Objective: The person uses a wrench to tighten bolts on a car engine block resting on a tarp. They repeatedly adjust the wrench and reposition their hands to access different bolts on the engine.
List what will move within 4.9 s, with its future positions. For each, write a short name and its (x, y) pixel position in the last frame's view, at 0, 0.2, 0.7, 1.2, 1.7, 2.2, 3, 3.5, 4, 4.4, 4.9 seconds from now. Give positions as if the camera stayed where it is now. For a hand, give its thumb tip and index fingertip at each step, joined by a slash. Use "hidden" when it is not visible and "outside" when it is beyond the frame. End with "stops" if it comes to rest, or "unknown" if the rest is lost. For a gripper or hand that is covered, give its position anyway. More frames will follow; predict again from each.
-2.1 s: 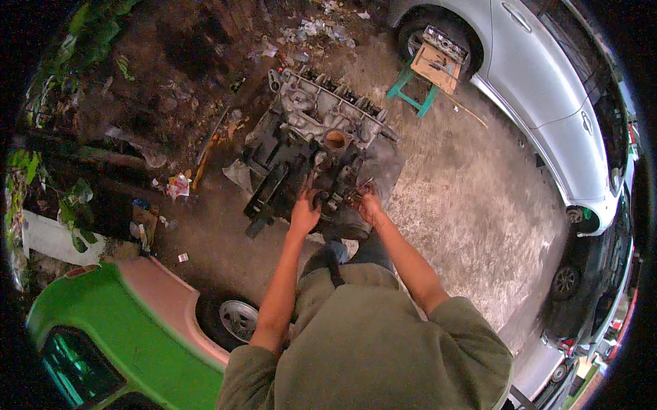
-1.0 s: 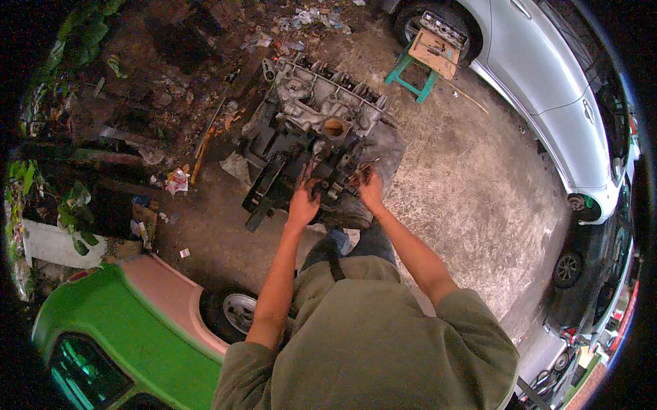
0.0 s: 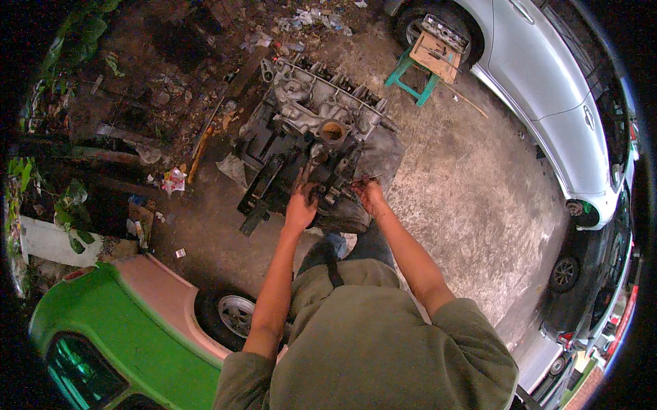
left hand: (315, 198)/(314, 184) (313, 199)/(314, 185) (314, 196)/(315, 185) (315, 196)/(315, 183) (315, 197)/(316, 184) (315, 197)/(316, 185) (314, 196)/(316, 185) (313, 196)/(313, 182) (312, 197)/(311, 186) (305, 185)/(307, 176) (311, 188)/(314, 175)
right hand: (363, 175)/(362, 175) (363, 177)/(359, 175) (363, 176)/(354, 174) (360, 175)/(356, 172) (362, 191)/(366, 183) (363, 178)/(359, 176) (360, 175)/(353, 173) (353, 188)/(354, 179) (366, 190)/(366, 185) (358, 186)/(363, 182) (356, 188)/(371, 178)

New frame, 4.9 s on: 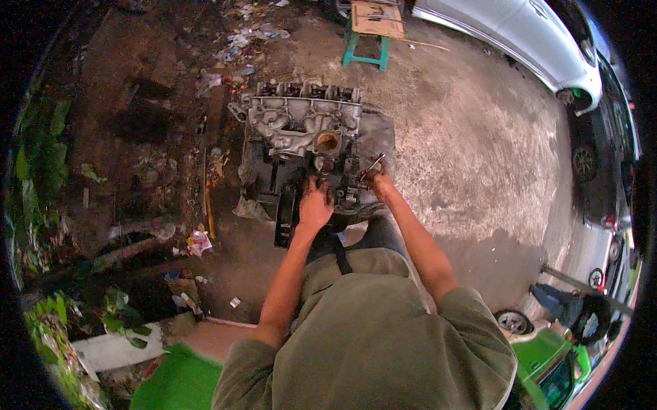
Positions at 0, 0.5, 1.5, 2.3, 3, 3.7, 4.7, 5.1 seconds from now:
metal socket wrench: (373, 166) (368, 167) (364, 159) (367, 163) (363, 168) (367, 189) (363, 163) (364, 164)
left hand: (329, 197)/(326, 183) (341, 199)/(333, 190) (341, 199)/(338, 191) (343, 202)/(337, 191) (341, 202)/(336, 192) (343, 201)/(335, 192) (342, 202)/(336, 192) (343, 200)/(330, 188)
right hand: (366, 176)/(375, 160) (367, 176)/(368, 158) (362, 165)/(361, 154) (364, 162)/(365, 160) (362, 165)/(356, 160) (372, 191)/(360, 182) (362, 157)/(363, 149) (362, 158)/(361, 150)

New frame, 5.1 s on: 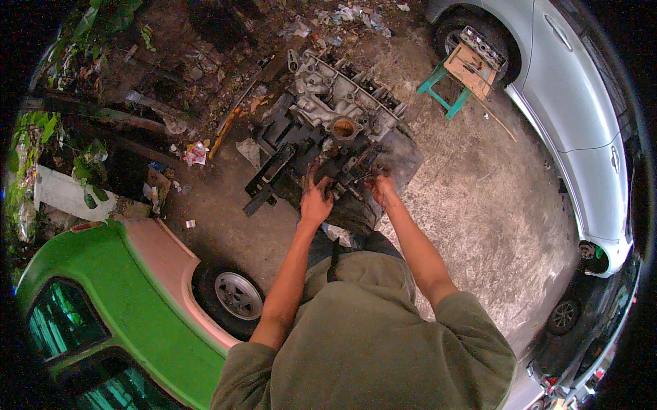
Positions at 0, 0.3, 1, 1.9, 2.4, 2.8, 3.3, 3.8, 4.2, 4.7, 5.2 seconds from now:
metal socket wrench: (373, 178) (372, 177) (376, 186) (372, 180) (371, 175) (369, 196) (366, 186) (365, 183) (367, 180) (370, 195) (369, 183)
right hand: (374, 172)/(378, 164) (376, 170)/(376, 166) (386, 177)/(380, 179) (374, 176)/(372, 168) (370, 176)/(369, 172) (365, 202)/(366, 190) (376, 176)/(365, 176) (374, 175)/(365, 175) (375, 174)/(367, 173) (368, 199)/(369, 188) (374, 177)/(370, 176)

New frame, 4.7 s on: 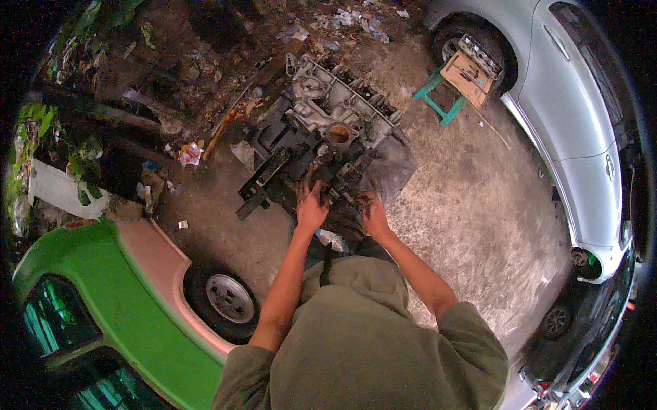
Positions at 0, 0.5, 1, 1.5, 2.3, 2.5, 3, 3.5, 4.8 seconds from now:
metal socket wrench: (363, 201) (363, 189) (361, 187) (355, 187) (366, 184) stops
right hand: (361, 205)/(363, 193) (368, 183)/(364, 181) (367, 179)/(361, 178) (355, 193)/(357, 182) (371, 175)/(369, 176) (369, 173)/(368, 175) (367, 174)/(365, 174) (359, 190)/(360, 181) (365, 185)/(364, 180)

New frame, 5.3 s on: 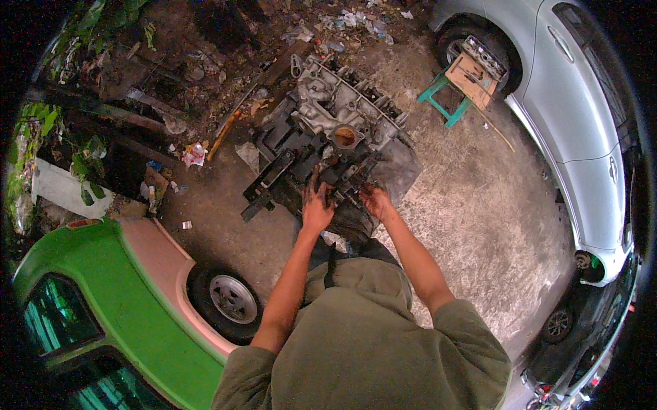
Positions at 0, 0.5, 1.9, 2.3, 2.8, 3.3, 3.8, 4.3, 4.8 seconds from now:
metal socket wrench: (363, 191) (362, 193) (364, 190) (358, 198) (377, 194) (365, 189) (363, 190) (354, 211) (374, 188)
right hand: (369, 186)/(363, 184) (367, 185)/(364, 184) (367, 182)/(367, 179) (357, 202)/(358, 190) (368, 196)/(370, 188) (366, 185)/(363, 182) (366, 181)/(361, 178) (357, 219)/(351, 204) (373, 184)/(374, 181)

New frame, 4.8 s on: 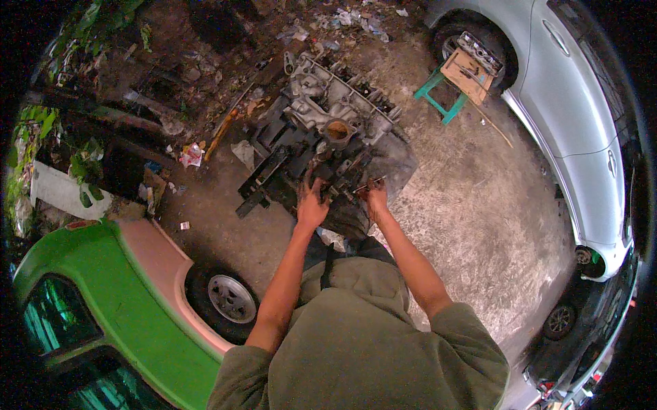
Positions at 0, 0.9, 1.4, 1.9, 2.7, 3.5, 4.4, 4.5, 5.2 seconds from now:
metal socket wrench: (370, 184) (362, 185) (364, 202) (368, 184) (365, 182) (357, 204) (362, 189) (361, 189) (354, 201)
left hand: (326, 197)/(322, 184) (327, 197)/(324, 182) (332, 213)/(329, 183) stops
right hand: (369, 179)/(370, 177) (366, 176)/(360, 174) (362, 202)/(362, 192) (368, 177)/(366, 176) (361, 190)/(361, 180) (357, 210)/(352, 199) (365, 179)/(359, 176) (364, 180)/(359, 177) (354, 203)/(353, 190)

